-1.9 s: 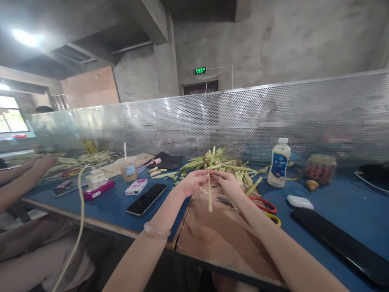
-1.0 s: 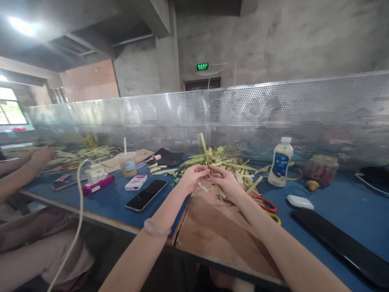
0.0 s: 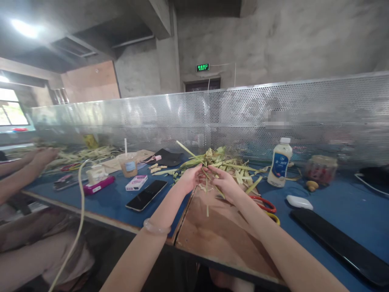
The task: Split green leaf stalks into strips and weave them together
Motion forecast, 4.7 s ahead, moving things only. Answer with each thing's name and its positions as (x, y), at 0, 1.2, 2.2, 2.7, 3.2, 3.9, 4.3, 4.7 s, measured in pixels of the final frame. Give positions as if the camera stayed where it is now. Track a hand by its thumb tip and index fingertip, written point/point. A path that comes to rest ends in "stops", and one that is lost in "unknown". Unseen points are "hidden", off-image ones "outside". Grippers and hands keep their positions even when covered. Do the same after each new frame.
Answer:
bunch of green leaf strips: (204, 168) (206, 169) (212, 171) (209, 172) (210, 175) (209, 173) stops
left hand: (202, 165)/(206, 170) (206, 168)/(208, 170) (213, 173)/(214, 170) (213, 173)/(214, 172) (214, 180)/(214, 181) (214, 180)/(212, 180) (215, 180)/(214, 180) (212, 173)/(215, 174)
right hand: (213, 184)/(208, 166) (210, 175)/(208, 169) (215, 172)/(214, 172) (214, 173)/(211, 170) (214, 175)/(213, 167) (218, 172)/(222, 156) (216, 174)/(215, 162) (218, 171)/(217, 162)

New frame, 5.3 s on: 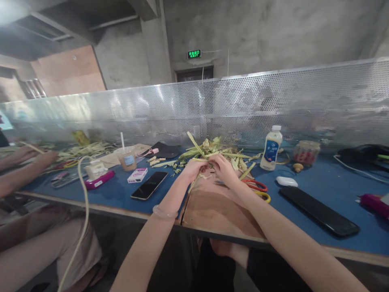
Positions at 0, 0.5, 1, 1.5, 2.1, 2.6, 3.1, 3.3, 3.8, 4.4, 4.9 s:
bunch of green leaf strips: (207, 161) (207, 161) (208, 159) (212, 158) (212, 157) (212, 157) (212, 156) (212, 156) (216, 154) (214, 155) (214, 157)
left hand: (210, 164)/(210, 164) (211, 166)/(212, 168) (211, 163)/(213, 163) (210, 161)/(212, 157) (210, 158)/(212, 157) (201, 148)/(213, 157) (211, 158)/(213, 157) (211, 159)/(212, 157) (212, 160)/(211, 154) (209, 159)/(209, 151) (209, 160)/(209, 151)
right hand: (213, 163)/(208, 162) (214, 164)/(205, 162) (215, 159)/(211, 156) (221, 155)/(235, 145) (222, 160)/(214, 153) (222, 161)/(215, 155) (215, 158)/(213, 158) (217, 154)/(215, 158) (226, 150)/(223, 158) (222, 152)/(225, 160) (222, 152)/(226, 161)

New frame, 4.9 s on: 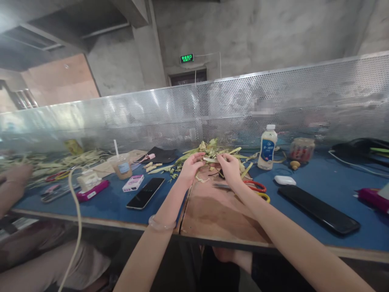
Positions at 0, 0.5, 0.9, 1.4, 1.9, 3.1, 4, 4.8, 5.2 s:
left hand: (206, 164)/(205, 155) (201, 160)/(201, 155) (195, 157)/(196, 154) (195, 155)/(197, 153) (200, 156)/(206, 161) (206, 163)/(205, 168) (213, 167)/(212, 169) (207, 162)/(207, 165) (207, 162)/(205, 164)

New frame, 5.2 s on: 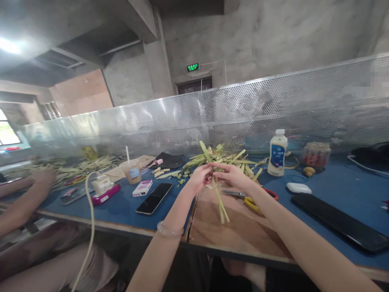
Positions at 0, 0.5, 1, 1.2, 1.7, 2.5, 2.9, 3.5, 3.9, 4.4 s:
left hand: (214, 168)/(213, 170) (213, 167)/(213, 171) (220, 177)/(219, 180) (219, 176)/(218, 178) (218, 175)/(214, 174) (215, 173)/(214, 173) (216, 173)/(212, 174) (214, 171)/(209, 171) stops
right hand: (215, 175)/(209, 164) (218, 173)/(214, 159) (220, 172)/(217, 157) (220, 172)/(217, 157) (218, 172)/(216, 158) (219, 174)/(214, 157) (219, 178)/(213, 158) (218, 182)/(212, 159) (213, 179)/(210, 159) (219, 164)/(218, 155)

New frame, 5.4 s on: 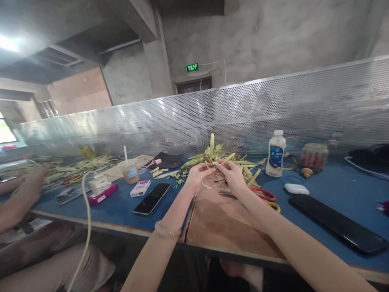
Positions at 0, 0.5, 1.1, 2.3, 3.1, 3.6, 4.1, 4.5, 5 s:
left hand: (214, 171)/(212, 165) (213, 170)/(211, 165) (213, 171)/(212, 166) (218, 175)/(214, 168) (221, 179)/(222, 169) (219, 178)/(221, 167) (218, 175)/(219, 165) (218, 176)/(217, 165) (217, 177)/(218, 170)
right hand: (217, 165)/(218, 163) (214, 167)/(217, 163) (220, 164)/(233, 145) (219, 163)/(233, 146) (222, 163)/(216, 158) (222, 160)/(216, 154) (221, 161)/(227, 167) (220, 162)/(223, 166) (214, 167)/(217, 170)

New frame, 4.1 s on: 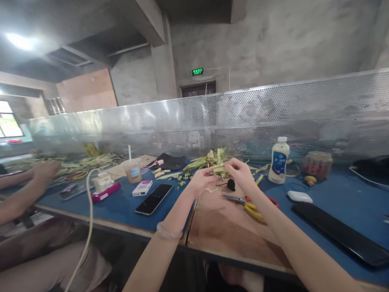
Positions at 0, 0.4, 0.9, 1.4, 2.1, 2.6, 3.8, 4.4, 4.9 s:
bunch of green leaf strips: (218, 169) (218, 169) (218, 170) (216, 173) (220, 171) (219, 170) (219, 168) (208, 169) (210, 168)
left hand: (221, 179)/(222, 168) (221, 179)/(221, 168) (221, 180)/(222, 173) (212, 171)/(211, 167) (217, 174)/(218, 173) (215, 173)/(215, 171) (209, 167)/(204, 171) (194, 163)/(196, 166) (198, 161)/(199, 166)
right hand: (226, 164)/(230, 171) (224, 165)/(227, 170) (217, 171)/(220, 173) (232, 160)/(230, 162) (225, 167)/(221, 169) (228, 165)/(225, 166) (234, 158)/(227, 163) (220, 168)/(212, 168) (228, 161)/(219, 163)

